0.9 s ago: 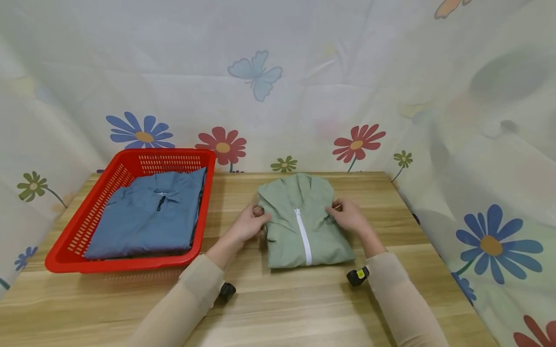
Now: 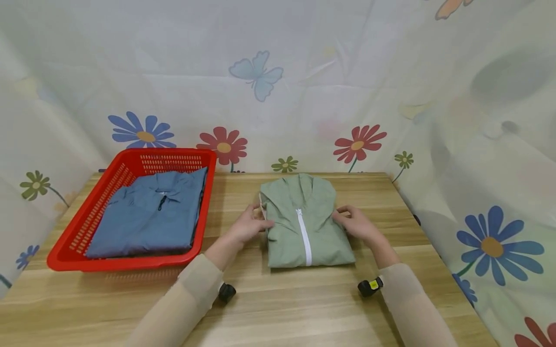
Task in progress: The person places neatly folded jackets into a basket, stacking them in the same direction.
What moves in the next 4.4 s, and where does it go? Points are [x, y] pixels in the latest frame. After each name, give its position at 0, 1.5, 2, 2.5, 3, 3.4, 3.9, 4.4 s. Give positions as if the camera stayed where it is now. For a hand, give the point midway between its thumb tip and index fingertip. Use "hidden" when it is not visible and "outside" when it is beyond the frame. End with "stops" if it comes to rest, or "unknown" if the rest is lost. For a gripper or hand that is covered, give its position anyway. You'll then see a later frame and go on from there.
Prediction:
folded light green jacket with white zipper: [305, 222] [303, 229] [299, 230] [293, 234] [281, 233] [269, 230] [251, 225] [232, 214]
left hand: [262, 212] [273, 217] [267, 218] [259, 220] [246, 219] [233, 215] [216, 209] [196, 199]
right hand: [328, 212] [319, 217] [315, 218] [310, 218] [301, 214] [291, 210] [275, 205] [257, 194]

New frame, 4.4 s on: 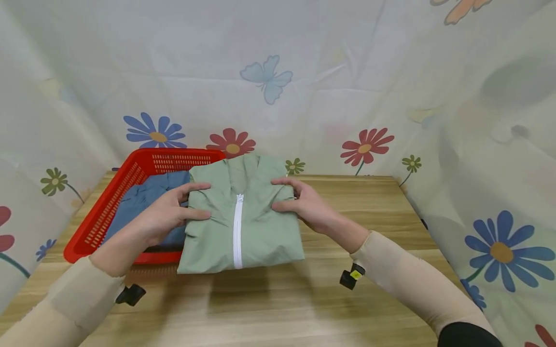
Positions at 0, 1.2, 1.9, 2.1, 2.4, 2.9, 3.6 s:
folded light green jacket with white zipper: [241, 213] [191, 202] [167, 201] [162, 202] [155, 202] stops
left hand: [206, 197] [164, 187] [142, 188] [137, 189] [132, 189] stops
right hand: [265, 194] [223, 185] [201, 187] [195, 187] [190, 186] [190, 185] [199, 189]

